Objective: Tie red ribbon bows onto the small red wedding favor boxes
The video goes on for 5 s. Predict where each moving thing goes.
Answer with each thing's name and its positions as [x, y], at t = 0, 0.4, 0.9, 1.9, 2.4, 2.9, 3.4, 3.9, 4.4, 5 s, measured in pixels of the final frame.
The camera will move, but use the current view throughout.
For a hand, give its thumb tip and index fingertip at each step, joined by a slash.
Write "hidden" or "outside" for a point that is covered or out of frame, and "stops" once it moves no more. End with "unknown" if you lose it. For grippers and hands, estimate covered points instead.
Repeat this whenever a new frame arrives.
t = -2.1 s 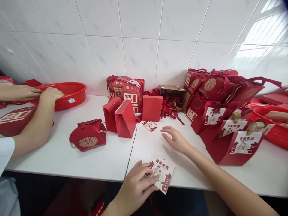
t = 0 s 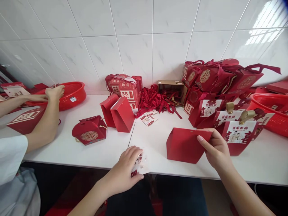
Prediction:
plain red tapered favor box: [186, 145] [185, 146] [180, 148] [172, 144] [166, 139] [165, 138] [186, 160] [205, 179] [178, 149] [175, 152]
white printed wedding card: [140, 164] [137, 147] [162, 126] [173, 139] [166, 137] [166, 136] [187, 160] [204, 178] [179, 144] [177, 147]
gold ribbon strap: hidden hidden hidden hidden hidden [171, 94] [231, 171] [207, 179] [177, 156] [161, 162]
left hand: [138, 174]/[144, 152] [144, 155]/[138, 129] [177, 130]/[155, 114] [170, 133]/[168, 130] [161, 132]/[161, 130] [161, 133]/[161, 132] [175, 157]/[179, 157] [192, 171]/[197, 173] [175, 141]/[172, 138] [174, 143]/[173, 138]
right hand: [199, 136]/[200, 132] [197, 137]/[198, 133] [187, 138]/[188, 135] [181, 134]/[181, 131] [178, 97]/[179, 99] [177, 90]/[176, 91] [220, 145]/[215, 148] [216, 144]/[213, 148] [192, 150]/[190, 151] [181, 141]/[179, 142]

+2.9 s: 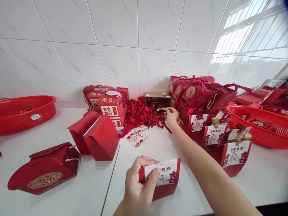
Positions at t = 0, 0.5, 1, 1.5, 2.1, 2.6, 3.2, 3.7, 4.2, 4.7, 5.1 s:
plain red tapered favor box: [161, 179] outside outside [179, 196] [177, 203] [175, 203] [177, 200] outside [193, 215] [191, 206] [186, 198]
white printed wedding card: [162, 173] outside outside [180, 186] [178, 193] [176, 193] [178, 196] outside [193, 214] [194, 203] [187, 195]
gold ribbon strap: [161, 109] [233, 215] outside [169, 191] [154, 206] [155, 210] [148, 179] [170, 194] [164, 191] [168, 197] [172, 209]
left hand: [155, 169]/[155, 168] outside outside [173, 181]/[170, 177] [173, 185]/[172, 179] [172, 188]/[171, 181] [150, 204]/[144, 208] [180, 215]/outside [181, 210]/[190, 215] [183, 215]/outside outside
right hand: [166, 105]/[166, 106] [243, 208]/[228, 196] [238, 207]/[227, 201] [198, 198]/[196, 199] [181, 182]/[180, 186] [180, 181]/[177, 185] [185, 187]/[195, 184] outside outside outside [196, 211]/[189, 201]

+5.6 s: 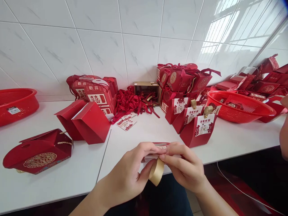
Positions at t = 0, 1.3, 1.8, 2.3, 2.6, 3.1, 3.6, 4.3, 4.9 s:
plain red tapered favor box: [158, 151] hidden [225, 132] stops
white printed wedding card: [158, 150] hidden [227, 126] stops
white printed wedding card: [127, 122] [127, 122] [127, 122] [127, 122] [127, 122] [127, 122] [127, 122] [127, 125] [95, 168]
gold ribbon strap: [156, 172] hidden [233, 112] [233, 112] [233, 112] [233, 112] [233, 112] [233, 112] hidden
red ribbon strap: hidden hidden hidden [163, 106] [159, 152] [149, 191] [147, 191] [154, 183] [111, 125]
left hand: [152, 164]/[162, 152] [146, 103]/[144, 100] [143, 94]/[141, 92] [160, 102]/[158, 104] [158, 152]/[161, 152] [136, 171]/[143, 165] [133, 170]/[137, 168] [131, 132]/[124, 125] [95, 167]/[84, 146]

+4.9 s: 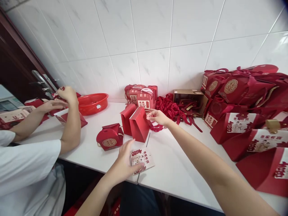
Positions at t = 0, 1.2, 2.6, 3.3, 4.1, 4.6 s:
plain red tapered favor box: [140, 124] [184, 157] [187, 157] [185, 157] [188, 156] [189, 158]
white printed wedding card: [142, 160] [148, 157] [179, 147] [187, 150] [189, 151] [191, 153]
red ribbon strap: [155, 127] [190, 159] [192, 158] [183, 157] [186, 154] [176, 144]
left hand: [142, 159]/[135, 139] [158, 146]/[156, 135] [181, 153]/[171, 132] [186, 143]/[182, 139] [188, 164]/[175, 135] [162, 143]/[162, 145]
right hand: [145, 119]/[149, 118] [194, 151]/[193, 153] [195, 151]/[194, 153] [190, 150]/[189, 152] [193, 141]/[203, 136] [194, 145]/[204, 142]

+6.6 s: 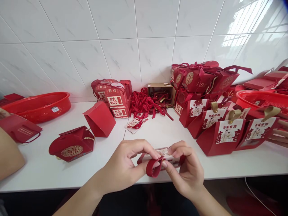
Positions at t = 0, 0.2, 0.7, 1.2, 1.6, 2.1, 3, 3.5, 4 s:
plain red tapered favor box: [161, 160] [160, 162] [158, 162] [157, 161] [159, 161] [177, 137] [246, 66] [198, 111] [198, 111]
white printed wedding card: [163, 155] [163, 158] [159, 160] [160, 159] [162, 158] [162, 137] [223, 88] hidden hidden
red ribbon strap: [153, 167] [153, 164] [153, 158] [154, 156] [153, 154] [136, 133] hidden hidden hidden
left hand: [155, 162]/[159, 160] [155, 161]/[160, 158] [154, 158]/[155, 151] [149, 155]/[159, 146] [149, 154]/[160, 143] [145, 133]/[137, 124] [136, 134]/[133, 123] [141, 137]/[138, 129] [135, 125]/[134, 120]
right hand: [165, 161]/[174, 159] [164, 161]/[174, 163] [165, 158]/[172, 167] [167, 154]/[172, 166] [166, 153]/[170, 158] [189, 157]/[185, 136] [253, 90]/[242, 92] unknown

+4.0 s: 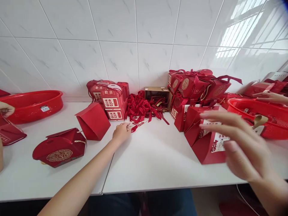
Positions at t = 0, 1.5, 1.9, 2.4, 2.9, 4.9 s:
plain red tapered favor box: [93, 121] [149, 153] [146, 162] [150, 156] [148, 155] [143, 155]
white printed wedding card: [133, 127] hidden [152, 141] [147, 149] [147, 147] [131, 136]
left hand: [131, 128]/[130, 123] [142, 147]/[140, 136] [142, 144]/[143, 144] [141, 141]/[142, 140] [141, 141]/[142, 141] [130, 145]/[133, 150]

